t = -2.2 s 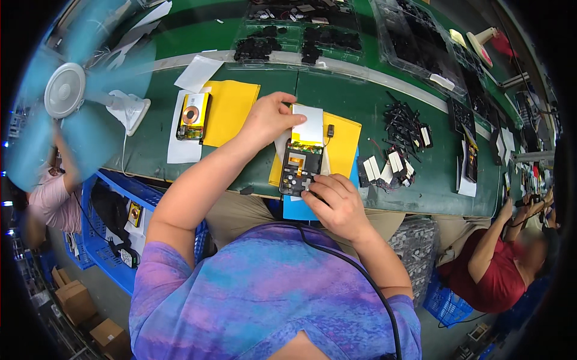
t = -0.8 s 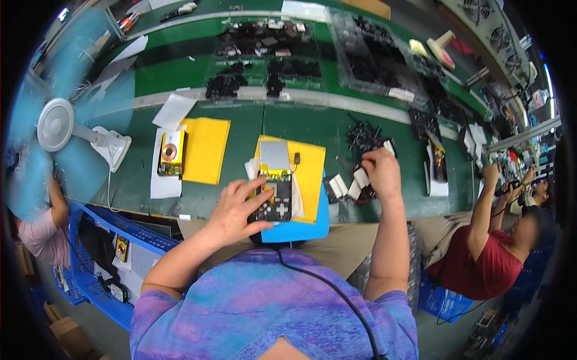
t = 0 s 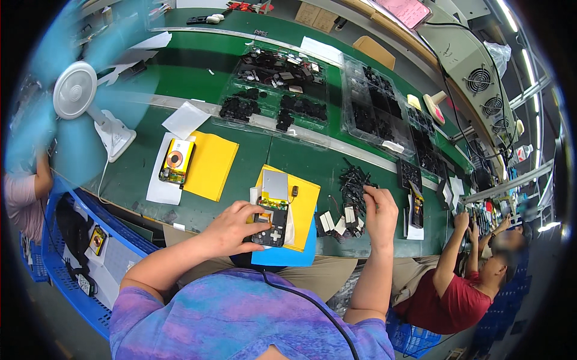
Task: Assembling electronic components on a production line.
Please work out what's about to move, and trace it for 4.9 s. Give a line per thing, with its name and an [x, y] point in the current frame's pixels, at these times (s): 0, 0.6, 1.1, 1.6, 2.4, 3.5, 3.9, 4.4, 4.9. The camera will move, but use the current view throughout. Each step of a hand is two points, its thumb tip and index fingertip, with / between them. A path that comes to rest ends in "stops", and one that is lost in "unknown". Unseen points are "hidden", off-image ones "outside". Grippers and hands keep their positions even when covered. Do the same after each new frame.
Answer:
thin black plastic strip: [368, 187] [282, 230] [276, 227] [275, 224] [275, 223] [274, 221] [272, 223] [271, 221] hidden
left hand: [260, 249]/[268, 226] [261, 249]/[272, 214] [265, 251]/[270, 212] [267, 252]/[272, 212] [264, 251]/[271, 212] [264, 248]/[271, 206] unknown
right hand: [366, 196]/[366, 190] [289, 232]/[288, 229] [280, 233]/[280, 229] [281, 229]/[280, 226] [283, 227]/[282, 224] [283, 224]/[284, 220] [280, 228]/[281, 227] [279, 227]/[279, 221] [265, 253]/[267, 225]

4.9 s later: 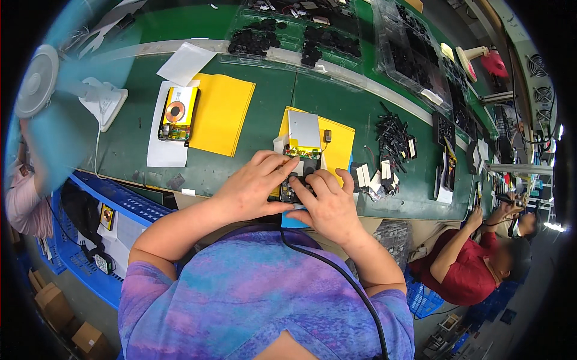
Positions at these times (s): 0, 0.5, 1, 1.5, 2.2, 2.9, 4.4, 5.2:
black rubber button pad: hidden hidden hidden hidden [333, 59] [343, 99] [311, 186] [313, 186]
right hand: [290, 214]/[293, 181] [299, 201]/[296, 179] [349, 160]/[354, 145] [304, 60]/[313, 53] [335, 62]/[336, 57] [348, 99]/[346, 95] [315, 185]/[314, 179] [277, 50]/[285, 45]

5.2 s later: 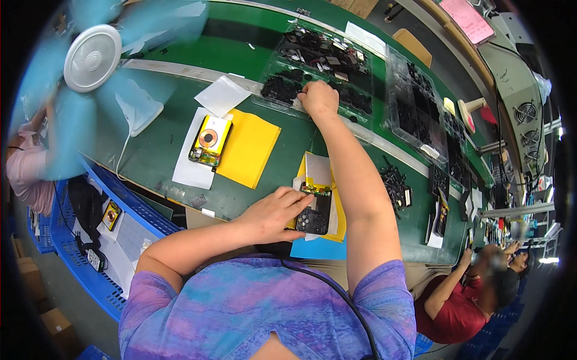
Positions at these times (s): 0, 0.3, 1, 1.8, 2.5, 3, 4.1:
open black handheld console with silver screen: [315, 203] [315, 203] [313, 202] [314, 201] [313, 200] [314, 201] [310, 186]
black rubber button pad: [299, 93] [309, 106] [335, 159] [304, 215] [304, 214] [302, 216] hidden
left hand: [300, 235]/[311, 195] [299, 235]/[311, 196] [298, 233]/[308, 194] [299, 233]/[309, 193] [300, 234]/[310, 195] [297, 234]/[311, 195] [275, 199]/[295, 193]
right hand: [299, 98]/[306, 95] [309, 107]/[306, 107] [339, 163]/[337, 160] [310, 223]/[312, 214] [308, 226]/[306, 217] [309, 240]/[304, 221] [343, 231]/[355, 219]

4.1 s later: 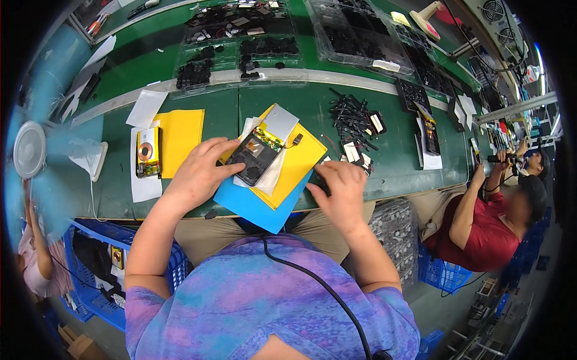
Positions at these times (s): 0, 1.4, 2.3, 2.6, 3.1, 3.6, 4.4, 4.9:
open black handheld console with silver screen: [257, 152] [257, 147] [259, 152] [253, 148] [246, 158] [246, 160] [241, 164] [239, 165]
small black circuit board with white pads and wires: [323, 173] [275, 168] [218, 155] [200, 159] [212, 143] [229, 140] stops
stack of yellow and blue work mats: [284, 175] [274, 191] [272, 191] [264, 189] [262, 189] [261, 193] stops
left hand: [227, 179]/[242, 165] [263, 170]/[271, 169] [220, 147]/[203, 131] [203, 152]/[184, 133] [217, 147]/[188, 113] [230, 144]/[206, 108] stops
right hand: [313, 186]/[320, 169] [283, 164]/[297, 139] [273, 170]/[273, 157] [273, 180]/[267, 169] [255, 150]/[252, 143] [248, 144]/[249, 140] [247, 143]/[251, 144] [246, 145]/[250, 145]

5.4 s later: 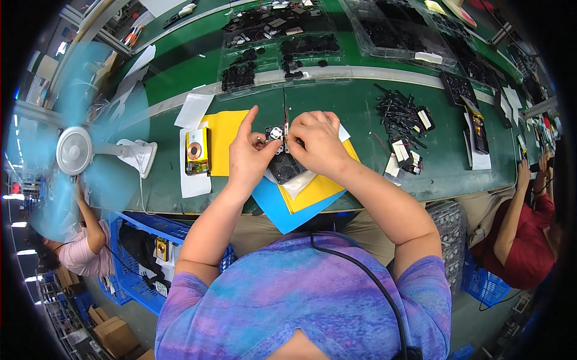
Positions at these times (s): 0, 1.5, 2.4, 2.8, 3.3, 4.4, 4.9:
open black handheld console with silver screen: [288, 165] [294, 163] [301, 149] [304, 155] [323, 164] stops
small black circuit board with white pads and wires: [277, 138] [281, 140] [298, 163] [307, 168] [321, 183] stops
stack of yellow and blue work mats: [306, 193] [306, 193] [306, 193] [314, 200] [339, 188] [351, 157] [351, 157]
left hand: [277, 144]/[255, 108] [282, 145]/[268, 116] [292, 164]/[297, 128] [289, 186]/[290, 143] [306, 200]/[303, 167] [317, 194]/[319, 189] [317, 190]/[318, 180]
right hand: [292, 142]/[296, 142] [292, 143]/[297, 141] [300, 167]/[311, 154] [321, 183]/[324, 166] [336, 198]/[338, 185] [336, 194]/[336, 177] [334, 198]/[335, 183]

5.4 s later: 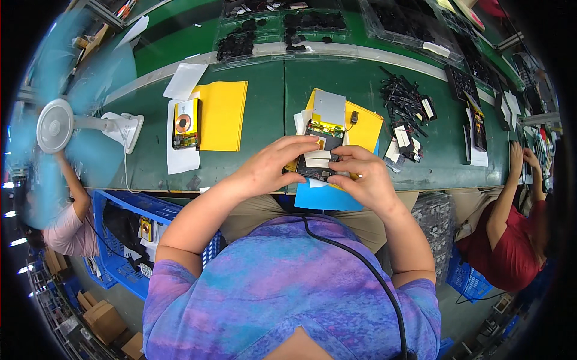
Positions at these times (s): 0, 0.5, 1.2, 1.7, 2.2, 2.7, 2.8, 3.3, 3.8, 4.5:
small black circuit board with white pads and wires: [317, 164] [321, 167] [324, 167] [326, 167] [327, 169] [333, 166] stops
left hand: [301, 182]/[318, 146] [305, 186]/[322, 163] [303, 183]/[321, 170] [305, 184]/[320, 173] [307, 184]/[321, 174] [321, 188]/[329, 172] stops
right hand: [333, 182]/[331, 166] [336, 184]/[332, 172] [345, 156]/[344, 146] [341, 161]/[340, 154] [346, 158]/[346, 153] [349, 179]/[347, 173] [348, 178]/[347, 174] [349, 177]/[350, 175] [347, 185]/[343, 177] [346, 184]/[343, 176]

